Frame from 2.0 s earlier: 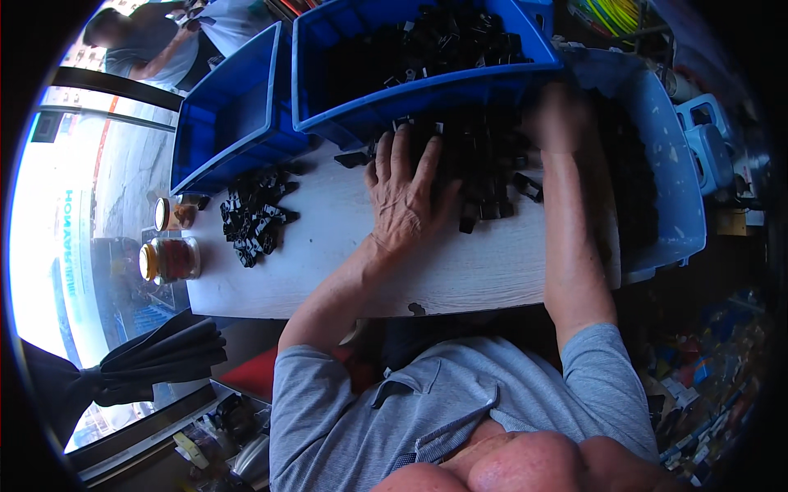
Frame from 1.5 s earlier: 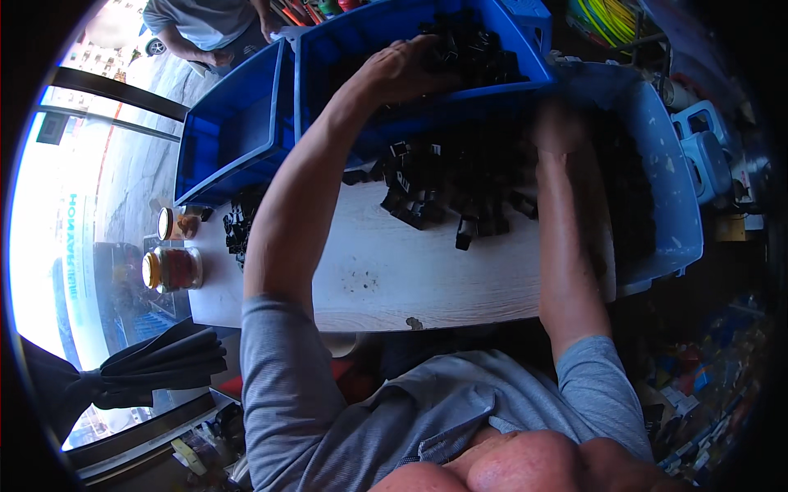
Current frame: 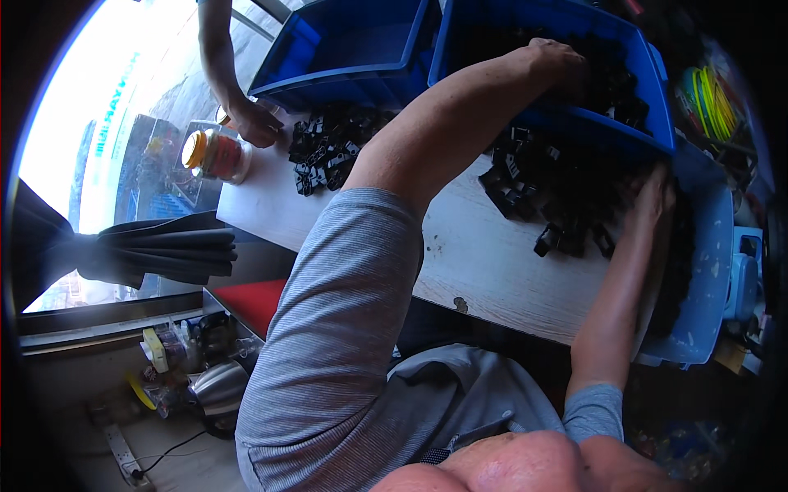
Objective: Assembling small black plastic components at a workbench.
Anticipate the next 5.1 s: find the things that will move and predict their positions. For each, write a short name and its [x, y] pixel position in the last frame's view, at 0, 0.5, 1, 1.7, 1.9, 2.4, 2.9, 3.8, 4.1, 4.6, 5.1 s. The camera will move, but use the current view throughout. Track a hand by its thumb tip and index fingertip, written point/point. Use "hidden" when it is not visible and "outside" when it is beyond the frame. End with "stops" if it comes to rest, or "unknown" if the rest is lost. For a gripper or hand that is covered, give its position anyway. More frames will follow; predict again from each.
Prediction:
handful of black plastic parts: [579, 76] [583, 82] [593, 56] [552, 172] [557, 175] [540, 180] hidden hidden hidden hidden hidden
black plastic housing: hidden hidden hidden hidden hidden hidden [479, 172] [474, 186] [484, 176] [483, 181] [484, 200]
left hand: [575, 103]/[575, 83] [578, 103]/[579, 86] [589, 66]/[589, 43] [552, 194]/[569, 181] [560, 185]/[577, 162] [530, 165]/[569, 143] [476, 179]/[479, 142] [473, 184]/[478, 174] [474, 177]/[482, 166] [469, 183]/[480, 170] [476, 209]/[484, 185]
right hand: [662, 160]/[647, 164] [660, 161]/[649, 163] [657, 156]/[645, 161] [653, 154]/[647, 159] [653, 151]/[647, 156] [660, 157]/[648, 162] [657, 153]/[647, 162] [665, 147]/[656, 149] [673, 164]/[668, 170] [518, 201]/[524, 202] [489, 196]/[493, 197]

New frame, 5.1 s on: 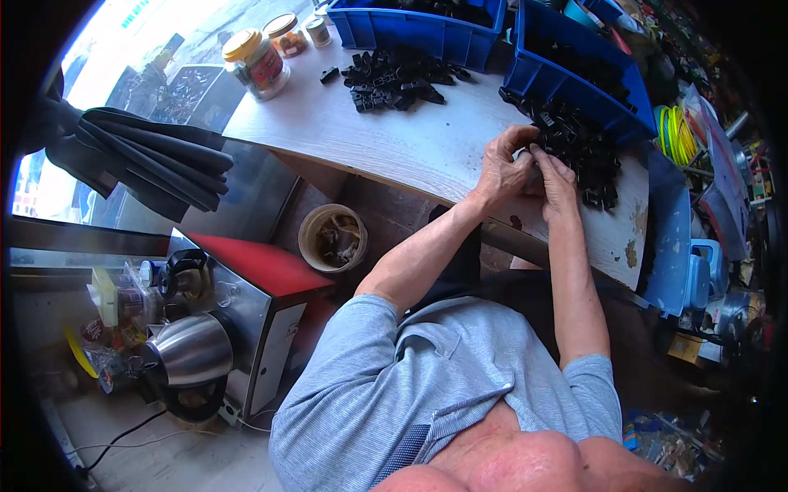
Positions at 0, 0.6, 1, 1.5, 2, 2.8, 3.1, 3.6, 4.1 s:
black plastic housing: [529, 148] [534, 161] [521, 154] [508, 155] [515, 157] [519, 162] [520, 164] [524, 163] [527, 163]
small black plastic insert: hidden hidden [456, 122] [475, 136] [508, 156] [512, 162] [514, 164] hidden hidden
left hand: [527, 150]/[536, 134] [415, 113]/[415, 103] [458, 137]/[458, 127] [465, 139]/[469, 125] [499, 151]/[513, 144] [502, 157]/[520, 154] [504, 159]/[520, 157] [499, 167]/[525, 155] [495, 167]/[519, 151]
right hand: [534, 145]/[530, 151] [531, 161]/[533, 166] [518, 164]/[525, 164] [508, 169]/[516, 163] [506, 169]/[511, 160] [513, 173]/[514, 158] stops

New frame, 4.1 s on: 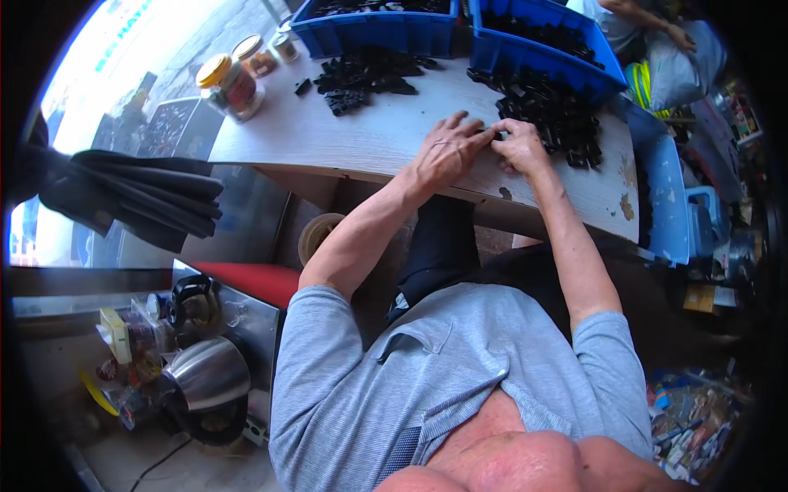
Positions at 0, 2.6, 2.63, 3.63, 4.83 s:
black plastic housing: [500, 135] [510, 155] [512, 155] [516, 158] hidden
left hand: [470, 146]/[490, 125] [477, 147]/[485, 134] [487, 153]/[496, 141] [496, 161]/[514, 152] [434, 121]/[446, 104]
right hand: [489, 144]/[488, 132] [514, 166]/[517, 151] [514, 166]/[517, 151] [516, 167]/[515, 152] [567, 142]/[569, 146]

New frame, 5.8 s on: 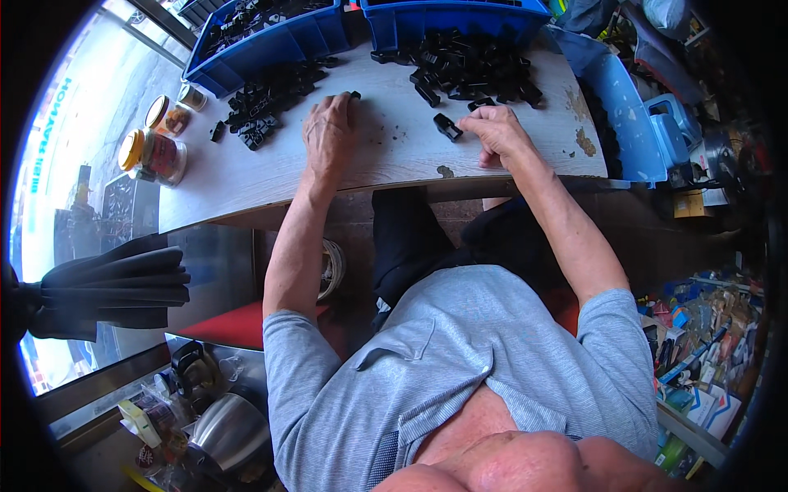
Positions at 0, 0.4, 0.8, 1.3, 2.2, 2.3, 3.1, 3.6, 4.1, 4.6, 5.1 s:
black plastic housing: [447, 127] [443, 127] [439, 123] [448, 124] [437, 126] [445, 123] [508, 103] hidden hidden hidden hidden
small black plastic insert: [355, 96] [424, 123] [432, 126] hidden hidden hidden hidden hidden hidden hidden hidden
black plastic housing: hidden hidden hidden hidden hidden hidden [481, 107] [465, 110] [454, 116] [456, 113] [446, 120]
small black plastic insert: hidden hidden hidden hidden hidden hidden [363, 128] [394, 123] [448, 110] [452, 110] [442, 118]
left hand: [352, 105]/[350, 98] [417, 134]/[416, 116] [425, 131]/[428, 114] [432, 141]/[445, 119] [249, 137]/[240, 142] [256, 136]/[247, 141] [353, 141]/[352, 126] [393, 133]/[387, 118] [444, 124]/[445, 109] [447, 126]/[451, 112] [430, 126]/[441, 115]
right hand: [458, 118]/[464, 125] [451, 130]/[455, 134] [446, 131]/[445, 115] [449, 136]/[446, 119] [440, 134]/[448, 122] [448, 130]/[456, 122] [500, 110]/[503, 93] [462, 121]/[477, 125] [460, 122]/[458, 100] [459, 125]/[453, 105] [457, 128]/[452, 114]

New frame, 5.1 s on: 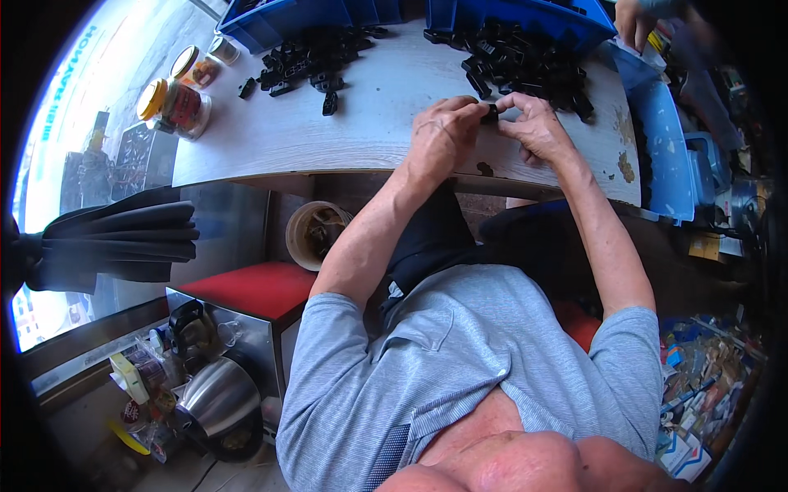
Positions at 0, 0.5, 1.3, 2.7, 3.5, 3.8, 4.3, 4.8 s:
black plastic housing: [491, 114] [500, 121] [503, 117] [517, 109] hidden hidden hidden hidden
black plastic housing: hidden hidden hidden hidden hidden [573, 107] [565, 116] [556, 118]
small black plastic insert: hidden hidden hidden hidden hidden [447, 109] [463, 118] [478, 128]
left hand: [474, 118]/[488, 108] [472, 122]/[497, 114] [477, 144]/[499, 111] [325, 110]/[340, 88] [407, 125]/[433, 99] [428, 128]/[458, 102] [443, 133]/[463, 107] [457, 132]/[474, 113]
right hand: [501, 125]/[498, 109] [499, 128]/[494, 112] [498, 129]/[493, 113] [522, 120]/[529, 112] [575, 109]/[580, 112] [566, 114]/[571, 121] [570, 120]/[575, 113] [564, 120]/[567, 117]

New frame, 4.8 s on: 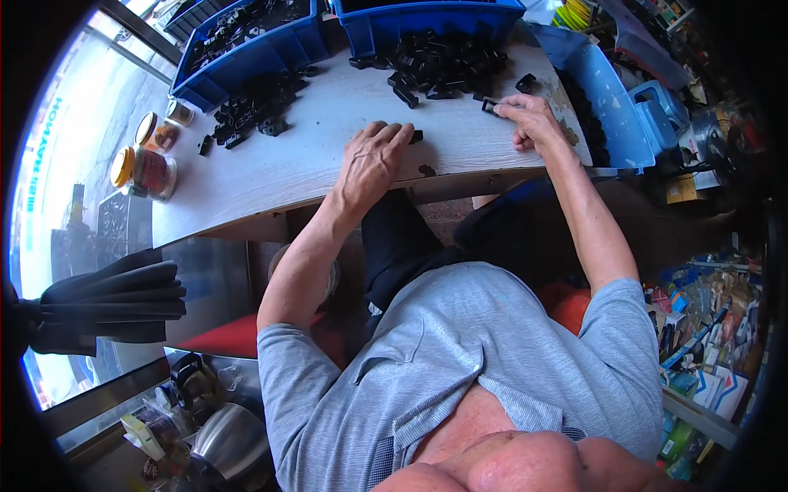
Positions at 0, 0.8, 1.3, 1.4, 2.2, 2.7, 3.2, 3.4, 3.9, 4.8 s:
black plastic housing: [490, 107] [476, 122] [476, 119] [480, 123] [486, 109] hidden hidden hidden hidden hidden
black plastic housing: [527, 84] [527, 84] [527, 84] [527, 84] [527, 84] [527, 84] [530, 87] [522, 94] [516, 101] [489, 118]
small black plastic insert: hidden hidden hidden hidden hidden [294, 120] [318, 121] [324, 116] [373, 124] [469, 114]
left hand: [398, 145]/[409, 123] [455, 131]/[469, 113] [457, 133]/[474, 112] [457, 134]/[475, 112] [329, 121]/[322, 102] [300, 133]/[292, 127] [305, 129]/[302, 112] [318, 126]/[317, 108] [366, 137]/[364, 115] [459, 122]/[464, 107]
right hand: [498, 106]/[501, 104] [481, 131]/[474, 117] [482, 129]/[475, 116] [481, 129]/[475, 117] [495, 117]/[501, 111] [537, 90]/[545, 74] [524, 94]/[529, 79] [517, 101]/[522, 87] [512, 106]/[519, 97] [496, 128]/[498, 118]

